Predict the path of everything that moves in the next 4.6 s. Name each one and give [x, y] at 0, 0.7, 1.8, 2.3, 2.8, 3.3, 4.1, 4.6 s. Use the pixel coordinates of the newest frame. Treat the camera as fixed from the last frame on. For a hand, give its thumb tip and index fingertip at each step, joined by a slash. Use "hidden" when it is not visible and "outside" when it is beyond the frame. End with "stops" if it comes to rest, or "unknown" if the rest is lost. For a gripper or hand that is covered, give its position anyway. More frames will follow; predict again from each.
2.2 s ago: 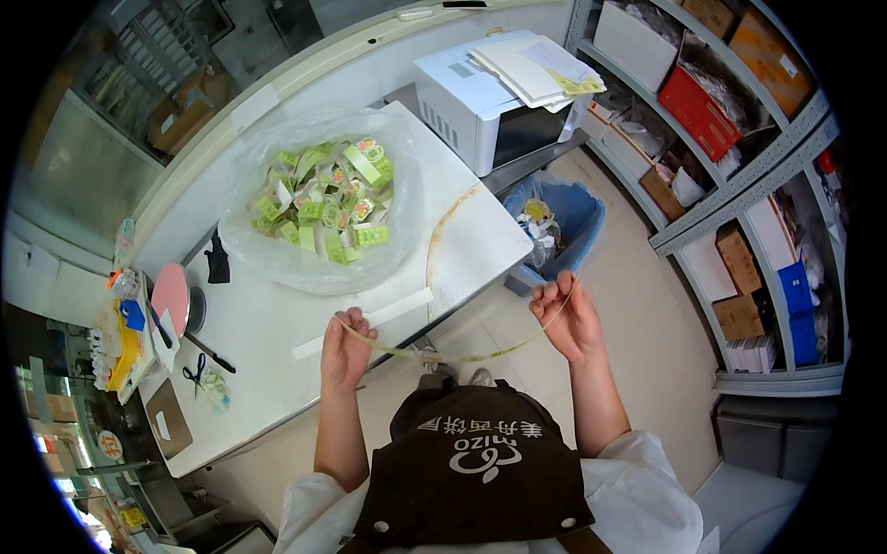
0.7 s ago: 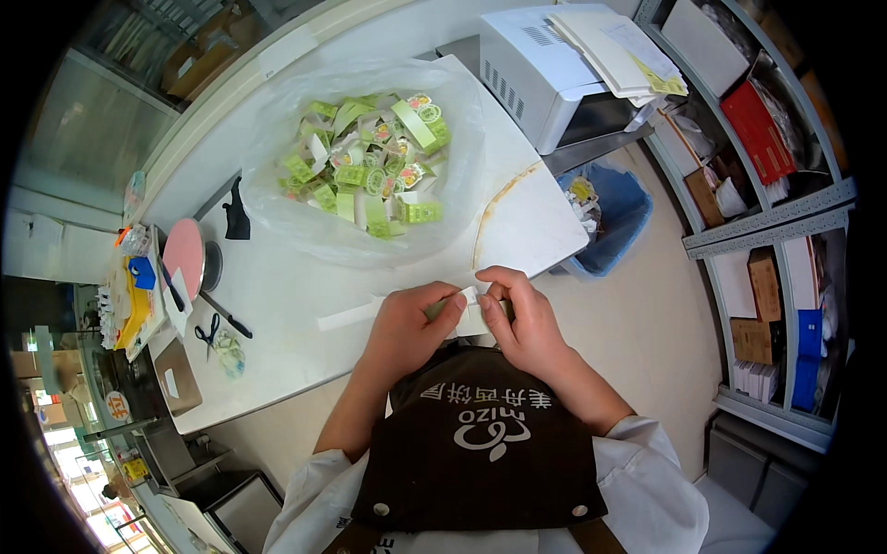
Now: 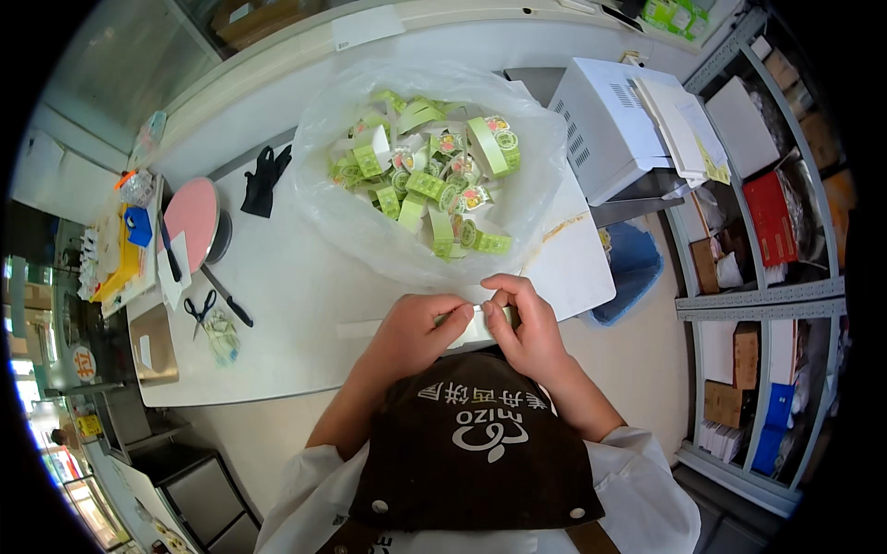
green printed paper band: [474, 327] [488, 308] [471, 274] [473, 302] [438, 280] [462, 244] [455, 274] [477, 304]
left hand: [468, 311]/[462, 315] [489, 315]/[486, 279] [500, 289]/[476, 219] [460, 288]/[470, 264] [392, 227]/[402, 214] [483, 298]/[487, 249] [405, 246]/[429, 238] [469, 278]/[475, 232]
right hand: [487, 305]/[489, 281] [499, 264]/[496, 244] [505, 296]/[501, 280] [474, 316]/[473, 298] [487, 309]/[485, 294] [495, 298]/[492, 285] [500, 280]/[501, 263] [496, 291]/[495, 283]

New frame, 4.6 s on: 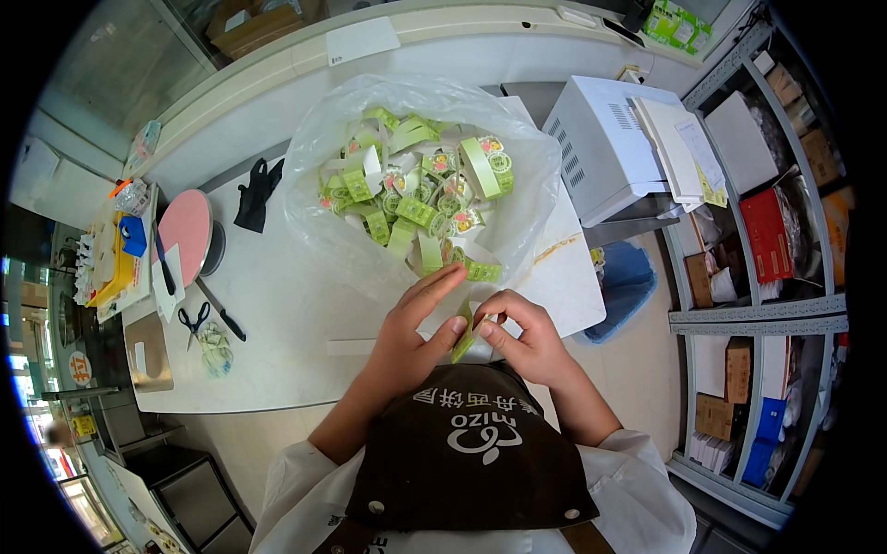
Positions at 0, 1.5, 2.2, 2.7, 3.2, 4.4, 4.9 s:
green printed paper band: [464, 332] [484, 326] [501, 291] [431, 258] [488, 232] stops
green printed paper band: hidden hidden hidden hidden [460, 340] [436, 340] [442, 338]
left hand: [455, 317]/[462, 271] [482, 347]/[485, 297] [449, 323]/[450, 287] [419, 263]/[426, 253] [442, 342]/[439, 335] [390, 355]/[384, 334] [391, 351]/[391, 334]
right hand: [481, 328]/[480, 320] [489, 327]/[498, 312] [573, 287]/[546, 281] [579, 254]/[549, 241] [485, 332]/[488, 321] [487, 331]/[492, 322] [498, 308]/[500, 315]

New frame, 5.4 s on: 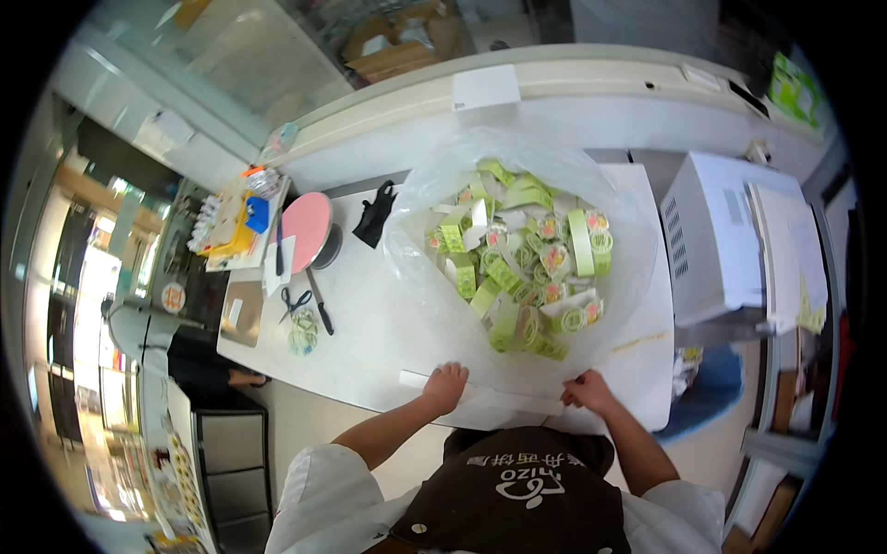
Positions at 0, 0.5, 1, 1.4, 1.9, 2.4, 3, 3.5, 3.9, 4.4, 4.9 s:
green printed paper band: [496, 397] [508, 391] [508, 393] [512, 389] [513, 397] [541, 422] [507, 452] [483, 428] [479, 414] [485, 402] [489, 396]
left hand: [453, 390]/[459, 374] [450, 393]/[459, 378] [455, 392]/[458, 381] [457, 387]/[458, 387] [463, 405]/[471, 405] [476, 430]/[486, 426] [426, 395]/[435, 399] [464, 375]/[462, 393] [464, 391]/[462, 400] [476, 389]/[480, 382] [495, 412]/[496, 377]
right hand: [564, 382]/[563, 386] [572, 379]/[571, 386] [572, 375]/[571, 382] [582, 365]/[575, 378] [598, 372]/[588, 369] [607, 366]/[596, 360] [636, 386]/[619, 397] [521, 413]/[518, 393] [491, 426]/[486, 405] [496, 404]/[488, 378] [506, 381]/[502, 359]

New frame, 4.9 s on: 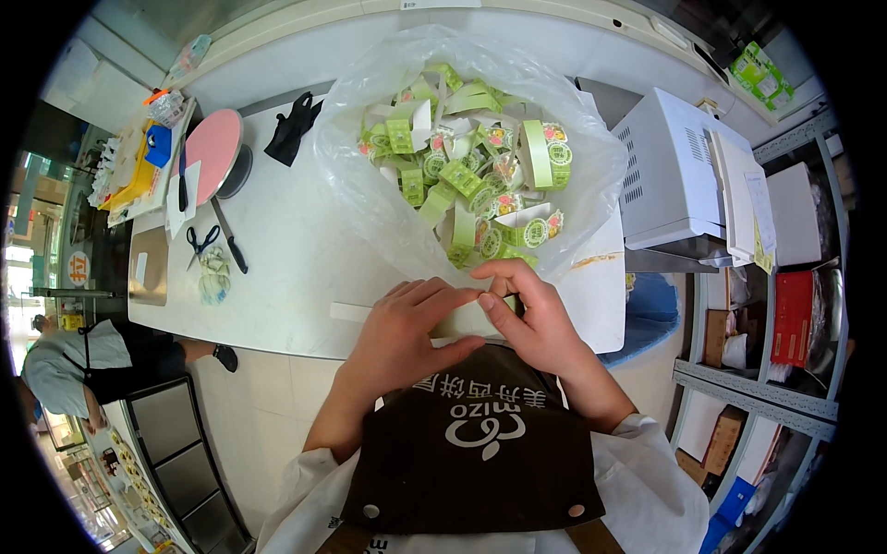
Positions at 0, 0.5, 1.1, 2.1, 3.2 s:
green printed paper band: [466, 321] [473, 322] [471, 325] [441, 292] [453, 287]
left hand: [474, 341]/[473, 297] [471, 340]/[478, 297] [466, 344]/[477, 303] [449, 322]/[437, 258] [444, 316]/[412, 239]
right hand: [484, 301]/[477, 275] [493, 302]/[485, 277] [491, 302]/[484, 278] [469, 331]/[469, 316] [467, 350]/[455, 338]

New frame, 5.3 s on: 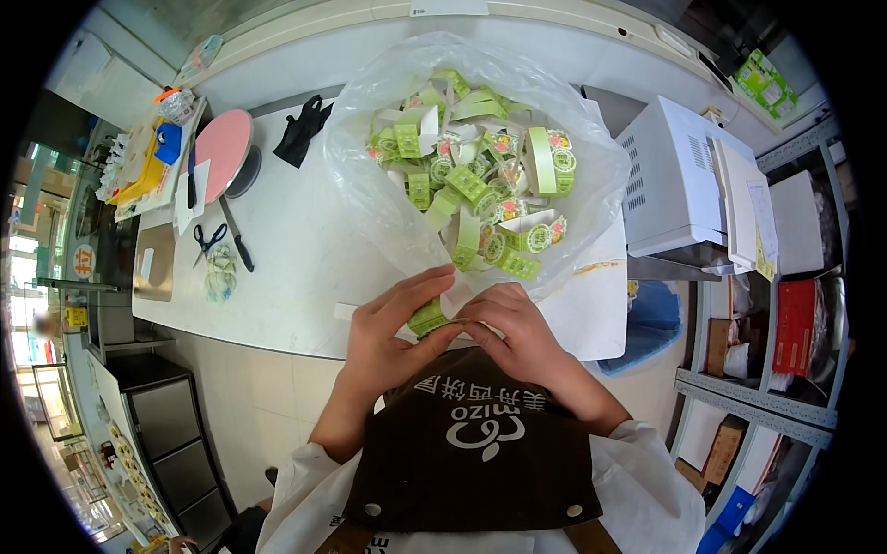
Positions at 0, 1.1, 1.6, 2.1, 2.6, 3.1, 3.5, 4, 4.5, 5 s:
green printed paper band: [435, 310] [460, 315] [456, 292] [469, 298] [416, 132] [428, 165] stops
green printed paper band: [345, 312] [345, 312] [345, 312] [345, 312] [345, 312] [345, 312] [431, 325] [435, 331] [439, 336] [456, 340]
left hand: [455, 325]/[447, 275] [458, 325]/[469, 292] [434, 298]/[427, 259] [438, 307]/[449, 288] [462, 231]/[456, 196] [397, 287]/[399, 279] [398, 330]/[389, 304] [416, 337]/[414, 310] [416, 338]/[414, 312] [425, 341]/[421, 317]
right hand: [469, 329]/[465, 320] [464, 335]/[465, 322] [483, 318]/[474, 312] [531, 262]/[499, 257] [472, 325]/[463, 318] [479, 334]/[482, 322] [483, 340]/[486, 318] [487, 340]/[487, 321] stops

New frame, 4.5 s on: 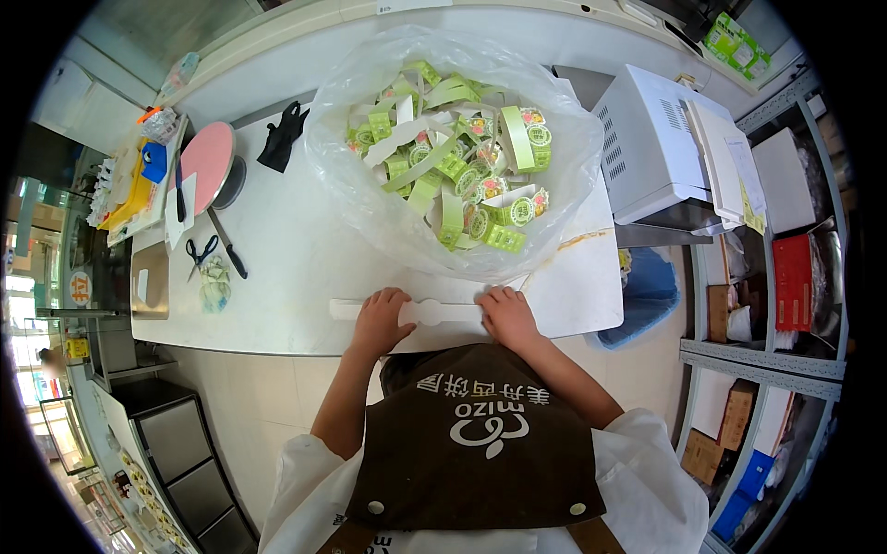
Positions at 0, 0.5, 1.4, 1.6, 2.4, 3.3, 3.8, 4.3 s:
green printed paper band: [430, 312] [445, 310] [463, 256] [461, 237] [474, 268] [463, 244] stops
left hand: [412, 326]/[407, 301] [420, 327]/[414, 304] [419, 319]/[429, 301] [411, 322]/[415, 313] [347, 250]/[367, 260] [434, 271]/[431, 267] [451, 287]/[450, 282] [472, 328]/[466, 285]
right hand: [487, 320]/[480, 299] [484, 318]/[485, 297] [563, 232]/[554, 240] [592, 200]/[578, 212] [605, 208]/[585, 227] [453, 314]/[442, 243] [468, 284]/[460, 246] [472, 276]/[465, 248]

